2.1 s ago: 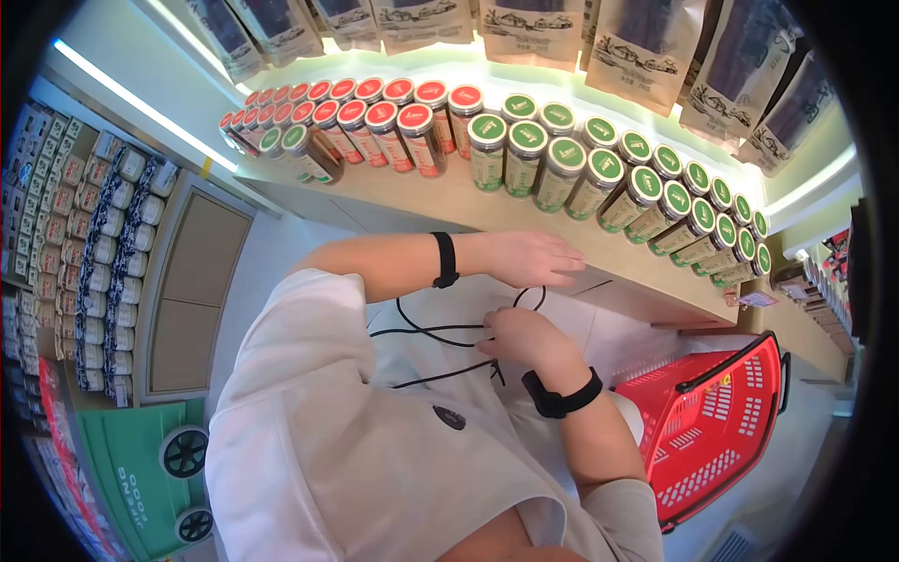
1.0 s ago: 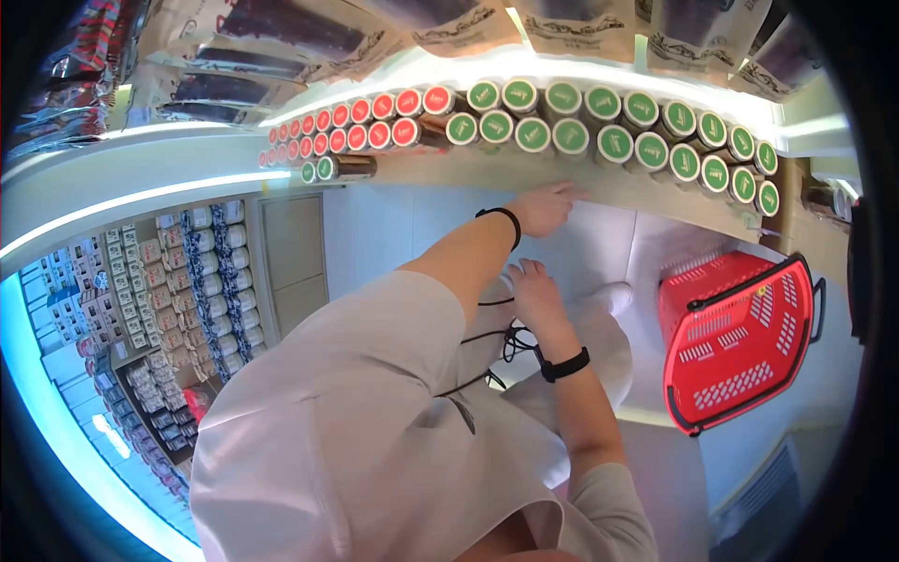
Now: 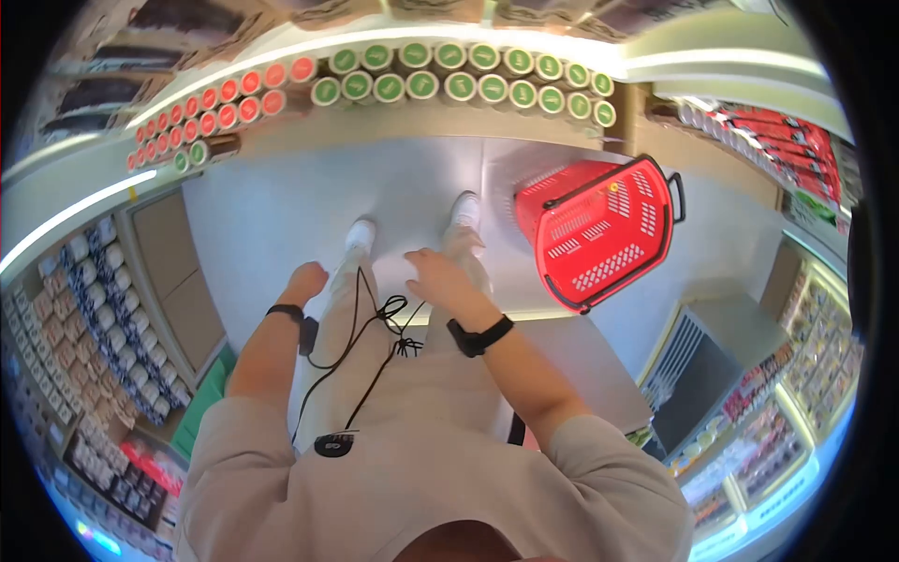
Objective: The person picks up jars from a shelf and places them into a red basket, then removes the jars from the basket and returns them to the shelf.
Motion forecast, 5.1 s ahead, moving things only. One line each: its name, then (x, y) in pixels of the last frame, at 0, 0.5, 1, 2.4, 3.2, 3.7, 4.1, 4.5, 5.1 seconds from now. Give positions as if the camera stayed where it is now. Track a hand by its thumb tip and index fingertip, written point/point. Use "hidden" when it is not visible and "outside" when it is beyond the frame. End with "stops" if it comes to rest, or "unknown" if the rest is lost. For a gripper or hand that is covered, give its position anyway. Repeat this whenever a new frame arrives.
green-lidded clear jar: (576, 108) (576, 108) (576, 108) (566, 222) (514, 214) (423, 120) (384, 38) (378, 40) (422, 87)
left hand: (327, 273)/(321, 275) (399, 247)/(394, 242) (379, 260)/(374, 254) (504, 192)/(514, 190) (449, 218)/(457, 179) (334, 178)/(364, 174) (293, 110)/(285, 95) (294, 78)/(298, 52) (297, 78)/(303, 55)
right hand: (411, 283)/(409, 259) (529, 209)/(537, 198) (599, 120)/(610, 108) (610, 236)/(616, 194) (569, 229)/(558, 177) (404, 147)/(379, 89) (340, 70)/(325, 23) (342, 62)/(332, 19) (399, 106)/(405, 50)

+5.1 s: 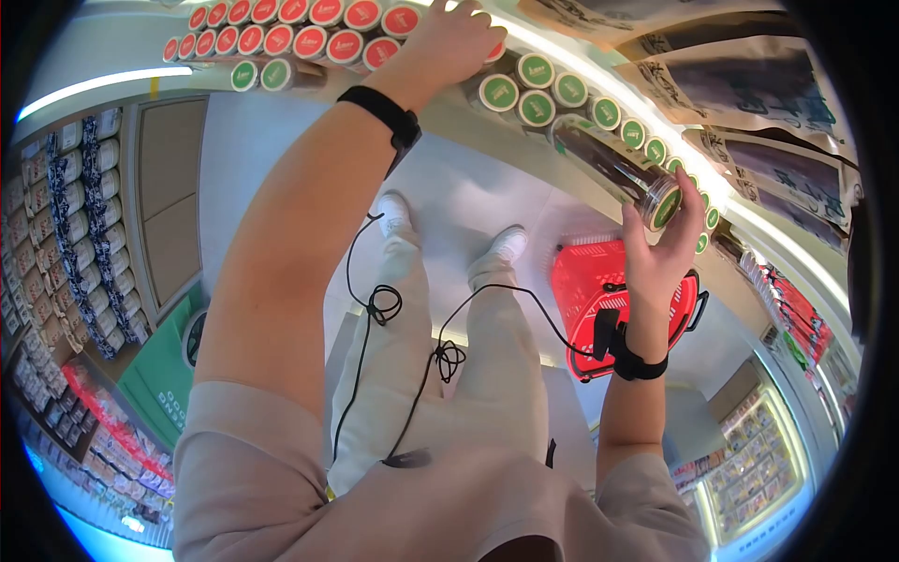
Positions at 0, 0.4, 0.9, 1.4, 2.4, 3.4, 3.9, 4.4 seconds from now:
green-lidded clear jar: (618, 169) (640, 144) (506, 25) (488, 45) (484, 61) stops
red-lidded clear jar: (487, 53) (379, 77) (333, 118) (295, 140) (352, 84) stops
green-lidded clear jar: (291, 76) (291, 76) (291, 76) (291, 76) (291, 76) (247, 123) (394, 227) (494, 248)
left hand: (472, 54)/(494, 32) (355, 109)/(372, 24) (338, 138)/(319, 98) (291, 161)/(269, 123) (343, 98)/(313, 73) (215, 137)/(196, 141) (314, 180)/(327, 156) (486, 180)/(470, 200)
right hand: (630, 208)/(678, 167) (649, 181)/(709, 139) (477, 22)/outside (466, 47)/(476, 5) (476, 60)/(488, 20) (468, 251)/(475, 221) (477, 239)/(422, 241) (562, 271)/(508, 276)

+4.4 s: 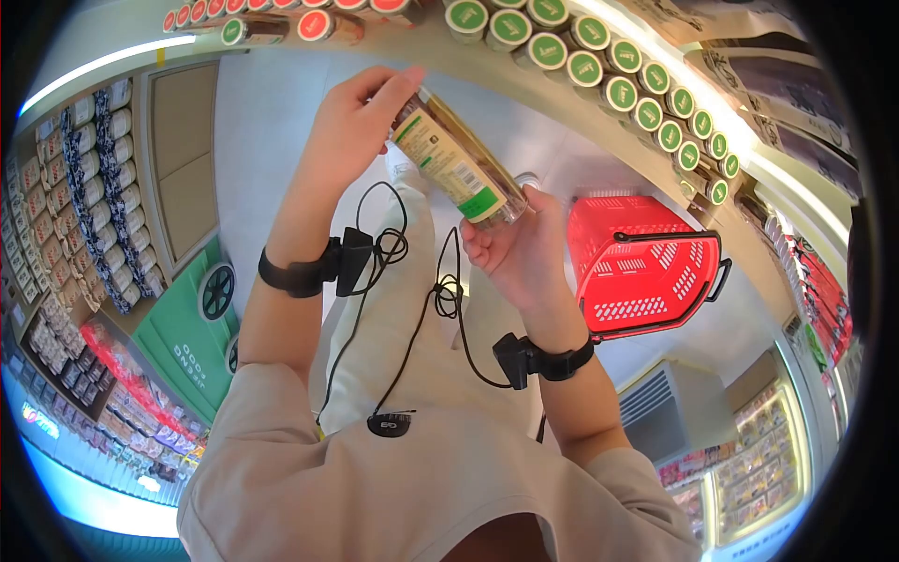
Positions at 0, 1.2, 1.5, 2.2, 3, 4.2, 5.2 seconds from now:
green-lidded clear jar: (457, 159) (677, 282) (667, 273) (621, 262) (619, 254) (612, 248) (607, 240)
green-lidded clear jar: (683, 159) (683, 159) (683, 159) (678, 167) (691, 219) (701, 228) (681, 156)
left hand: (419, 73)/(415, 101) (647, 314)/(651, 273) (647, 304)/(649, 273) (604, 296)/(603, 263) (601, 288)/(603, 253) (593, 282)/(598, 241) (589, 271)/(598, 226)
right hand: (529, 179)/(470, 186) (707, 285)/(713, 260) (741, 258)/(737, 241) (674, 175)/(694, 161) (688, 260)/(717, 246) (703, 274)/(730, 260) (680, 165)/(701, 149)

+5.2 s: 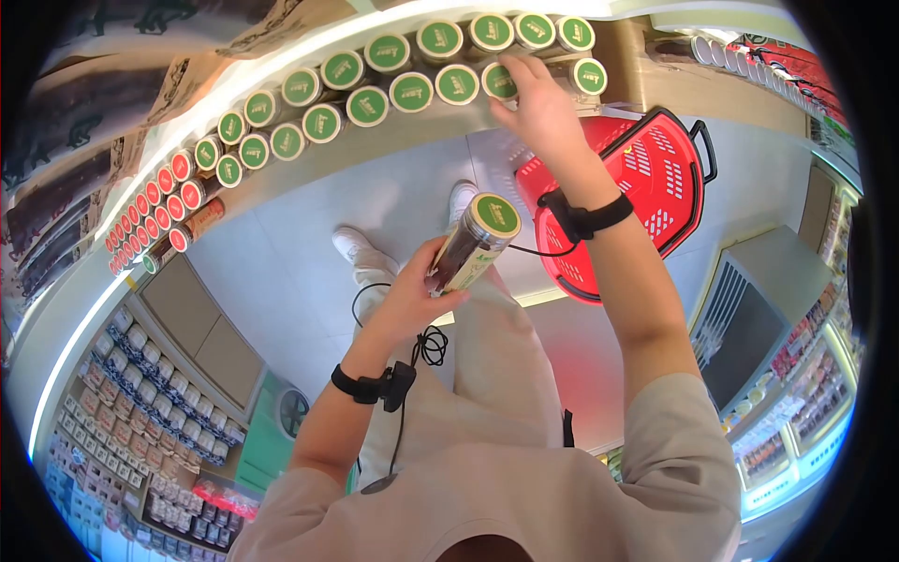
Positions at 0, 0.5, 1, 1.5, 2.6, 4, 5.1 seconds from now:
green-lidded clear jar: (473, 246) (525, 213) (570, 82) (562, 76) (540, 77) stops
left hand: (464, 295)/(453, 239) (502, 260)/(500, 193) (475, 135)/(464, 101) (426, 220)/(417, 194) (409, 232)/(401, 208) (184, 283)/(178, 278) (208, 160)/(202, 137)
right hand: (495, 99)/(506, 59) (551, 234)/(541, 151) (588, 98)/(591, 39) (580, 92)/(569, 37) (600, 83)/(613, 61) (260, 209)/(244, 185) (223, 180)/(207, 166)

